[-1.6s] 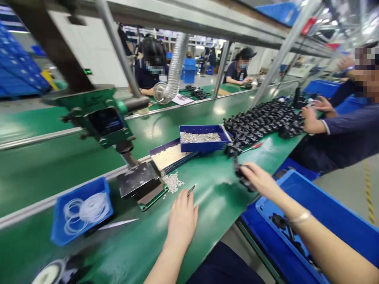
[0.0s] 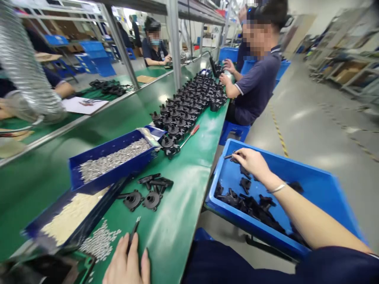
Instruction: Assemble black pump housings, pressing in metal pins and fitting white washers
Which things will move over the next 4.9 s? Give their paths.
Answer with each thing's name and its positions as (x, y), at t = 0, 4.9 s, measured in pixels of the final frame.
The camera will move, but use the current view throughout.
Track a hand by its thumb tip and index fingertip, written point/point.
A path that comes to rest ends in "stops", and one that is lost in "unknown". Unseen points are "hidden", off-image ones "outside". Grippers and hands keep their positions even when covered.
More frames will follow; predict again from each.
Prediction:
black pump housing: (236, 159) (170, 176)
right hand: (230, 158)/(231, 158) (189, 178)/(200, 172)

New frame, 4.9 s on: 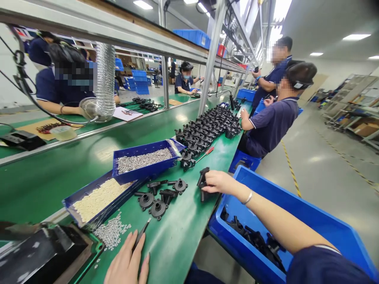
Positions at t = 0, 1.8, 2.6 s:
black tweezers: (142, 233) hidden (134, 246)
black pump housing: (179, 186) (179, 186) (172, 185)
black pump housing: (203, 182) (183, 208) (176, 211)
black pump housing: hidden (232, 176) (183, 182)
right hand: (204, 190)/(214, 188) (233, 176)/(233, 176) (179, 193)/(180, 177)

